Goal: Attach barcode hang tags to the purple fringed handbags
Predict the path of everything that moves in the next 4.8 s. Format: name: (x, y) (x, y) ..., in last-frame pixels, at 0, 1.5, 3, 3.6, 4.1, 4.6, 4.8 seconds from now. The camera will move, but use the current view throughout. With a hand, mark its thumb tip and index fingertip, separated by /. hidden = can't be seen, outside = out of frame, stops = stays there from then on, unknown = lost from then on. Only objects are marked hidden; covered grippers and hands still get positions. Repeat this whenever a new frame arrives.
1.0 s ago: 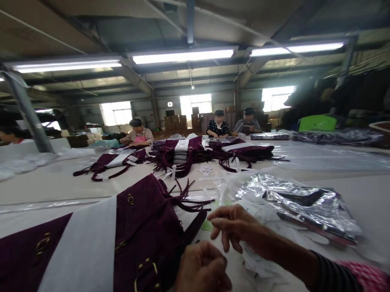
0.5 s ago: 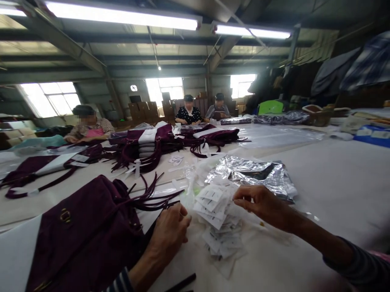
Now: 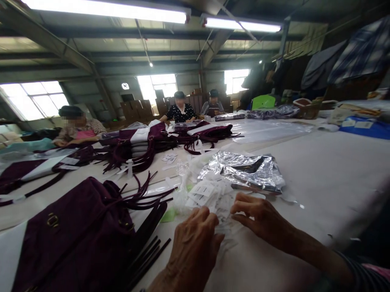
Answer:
white barcode hang tag: hidden hidden hidden hidden (195, 221) (194, 233) (198, 232)
left hand: (213, 233)/(217, 231) (225, 208)/(227, 217) (231, 192)/(228, 198) (213, 240)/(208, 215) (182, 234)/(192, 237) (200, 257)/(196, 266) (195, 245)/(203, 245)
right hand: (234, 217)/(236, 221) (239, 215)/(241, 216) (243, 218)/(247, 223) (243, 218)/(245, 220) (244, 220)/(247, 224) stops

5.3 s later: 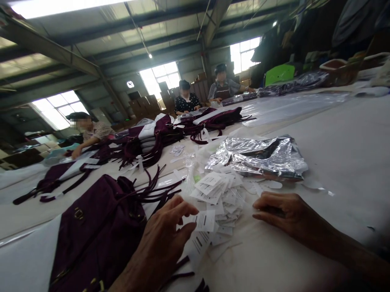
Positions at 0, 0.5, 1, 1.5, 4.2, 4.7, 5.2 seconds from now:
white barcode hang tag: (199, 242) hidden hidden hidden hidden hidden outside
thin tag fastener string: hidden hidden hidden hidden hidden outside (90, 283)
left hand: (192, 223)/(198, 218) (206, 218)/(214, 216) (201, 209)/(209, 215) (196, 212)/(208, 217) unknown

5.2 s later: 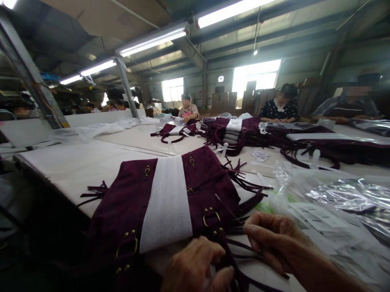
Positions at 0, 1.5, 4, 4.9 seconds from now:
white barcode hang tag: (199, 258) hidden hidden (241, 228)
right hand: (243, 226)/(253, 245) (236, 240)/(234, 240) (243, 193)/(244, 196) (232, 200)/(233, 207)

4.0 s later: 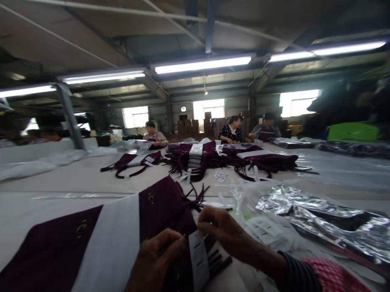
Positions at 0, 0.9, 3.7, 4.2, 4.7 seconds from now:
left hand: (185, 239)/(183, 254) (186, 249)/(187, 263) unknown
right hand: (200, 229)/(201, 232) (187, 244)/(189, 253) (217, 180)/(218, 178) (218, 173)/(219, 173) (210, 160)/(212, 162)

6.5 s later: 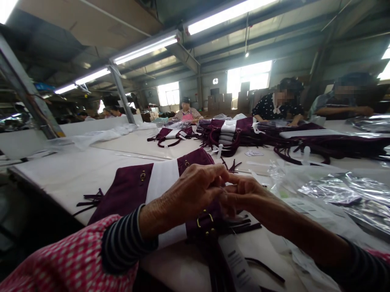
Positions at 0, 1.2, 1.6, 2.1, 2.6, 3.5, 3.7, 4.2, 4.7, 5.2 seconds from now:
white barcode hang tag: (236, 264) (236, 264) (230, 226) (226, 240) stops
small pale pink tag with ribbon loop: (228, 203) (265, 208) (266, 223) hidden hidden hidden hidden hidden hidden (231, 235)
left hand: (224, 192)/(231, 190) (232, 241)/(233, 247) (218, 191)/(219, 192) (213, 238)/(214, 225) (200, 227)/(197, 213) (194, 230)/(198, 224) (194, 230)/(199, 224) (203, 212)/(202, 211) (202, 208)/(199, 212) (203, 191)/(201, 198)
right hand: (220, 197)/(215, 191) (253, 198)/(258, 207) (252, 210)/(259, 221) (229, 242)/(237, 250) (215, 216)/(221, 226) (220, 231)/(216, 236) (216, 226)/(209, 225) (217, 222)/(210, 221) (215, 217)/(215, 225) (207, 214)/(206, 219)

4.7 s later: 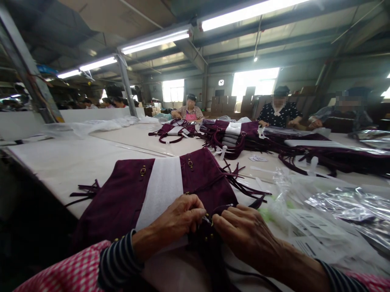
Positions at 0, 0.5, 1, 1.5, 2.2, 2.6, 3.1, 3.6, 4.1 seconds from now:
small pale pink tag with ribbon loop: hidden (241, 247) (234, 251) (237, 244) (238, 229) (226, 215) (213, 213) (210, 212) (213, 217)
left hand: (208, 213)/(204, 216) (212, 195)/(209, 201) (217, 220)/(216, 221) (213, 210)/(212, 219) (211, 211)/(215, 213) (208, 212)/(212, 211) (207, 206)/(205, 206) (201, 199)/(199, 199) (205, 201)/(206, 198)
right hand: (221, 224)/(221, 233) (214, 220)/(213, 225) (213, 211)/(216, 221) (223, 210)/(226, 218) (243, 224)/(248, 233) (224, 205)/(227, 213) (209, 204)/(209, 202) (206, 204)/(201, 196) (205, 203)/(207, 206)

